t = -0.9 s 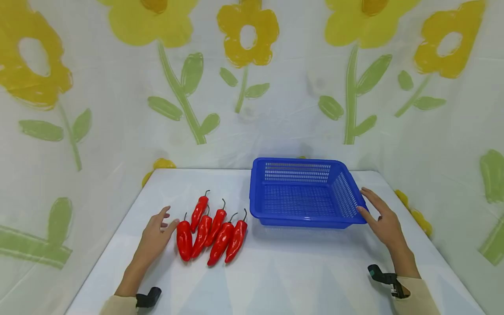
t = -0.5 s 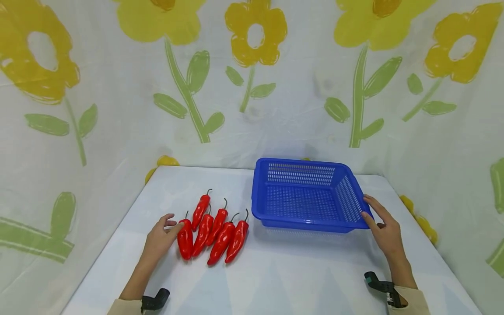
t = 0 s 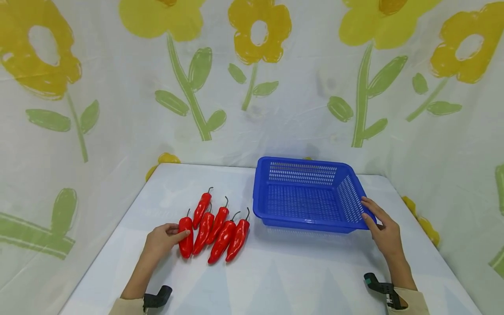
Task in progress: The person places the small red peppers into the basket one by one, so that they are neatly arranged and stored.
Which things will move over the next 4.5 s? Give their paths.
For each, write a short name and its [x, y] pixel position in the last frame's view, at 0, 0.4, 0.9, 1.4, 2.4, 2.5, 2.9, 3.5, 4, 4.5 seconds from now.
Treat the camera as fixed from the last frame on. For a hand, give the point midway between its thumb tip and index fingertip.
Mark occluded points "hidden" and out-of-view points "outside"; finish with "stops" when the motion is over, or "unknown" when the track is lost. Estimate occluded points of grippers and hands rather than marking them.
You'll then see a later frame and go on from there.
small red pepper: [186, 237] [184, 239] [183, 234] [192, 226] [224, 206] [227, 202] [241, 195] [261, 187] [281, 184] [299, 185]
left hand: [180, 233] [179, 232] [178, 227] [186, 219] [218, 198] [222, 195] [236, 187] [258, 180] [277, 178] [294, 177]

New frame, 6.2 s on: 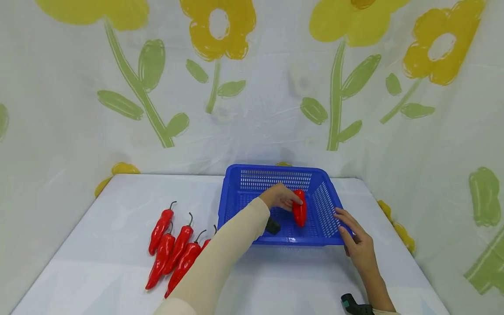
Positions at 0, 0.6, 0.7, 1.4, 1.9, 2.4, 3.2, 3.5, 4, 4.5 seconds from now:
small red pepper: [300, 207] [307, 213] [309, 214] stops
left hand: [297, 202] [302, 205] [303, 205] [301, 192] [286, 192] [258, 191] [204, 198] [176, 206] [152, 218] [149, 224]

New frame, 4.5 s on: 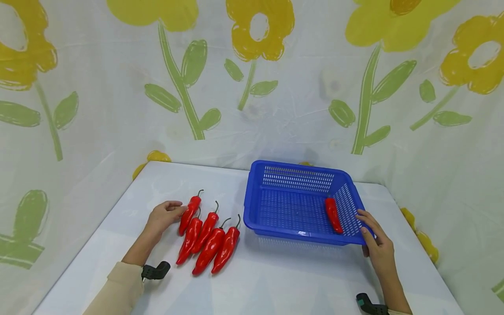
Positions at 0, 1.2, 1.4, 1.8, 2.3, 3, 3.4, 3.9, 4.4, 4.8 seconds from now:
small red pepper: [190, 214] [186, 209] [187, 208] [197, 202] [210, 197] [239, 193] [253, 192] [265, 189] [279, 192] [288, 193]
left hand: [180, 207] [180, 209] [182, 206] [191, 201] [205, 194] [234, 190] [247, 188] [260, 186] [274, 189] [285, 191]

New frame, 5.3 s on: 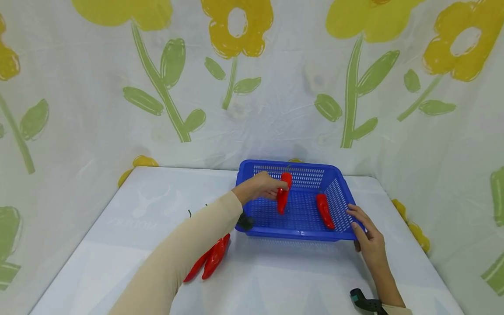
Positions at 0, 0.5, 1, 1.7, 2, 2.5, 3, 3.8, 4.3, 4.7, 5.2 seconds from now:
small red pepper: [283, 192] [290, 197] [297, 199] [304, 204] [307, 206] [310, 209] stops
left hand: [282, 188] [291, 194] [298, 197] [303, 201] [306, 204] [308, 205] [309, 205] [303, 191] [289, 193] [280, 194] [257, 190]

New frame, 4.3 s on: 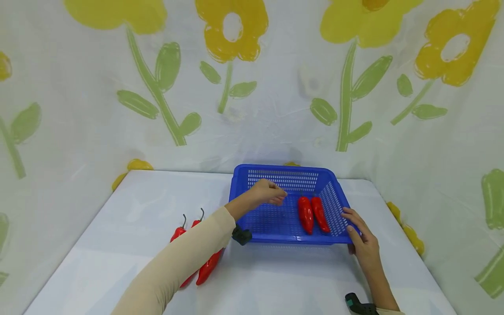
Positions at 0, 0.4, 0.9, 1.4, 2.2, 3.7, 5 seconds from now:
small red pepper: [177, 235] [177, 235] [177, 235] [177, 235] [177, 235] [167, 253] [167, 244]
left hand: [285, 197] [275, 198] [252, 194] [224, 197] [191, 210] [169, 243] [171, 236]

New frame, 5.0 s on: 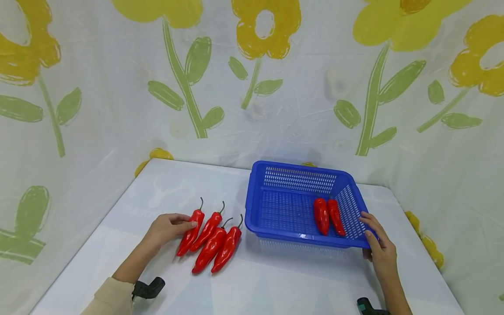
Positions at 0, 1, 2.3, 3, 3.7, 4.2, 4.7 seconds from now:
small red pepper: [191, 231] [205, 220] [234, 206] [249, 203] [263, 200] [276, 200] [287, 201]
left hand: [190, 224] [202, 212] [230, 197] [246, 194] [258, 190] [272, 191] [282, 194]

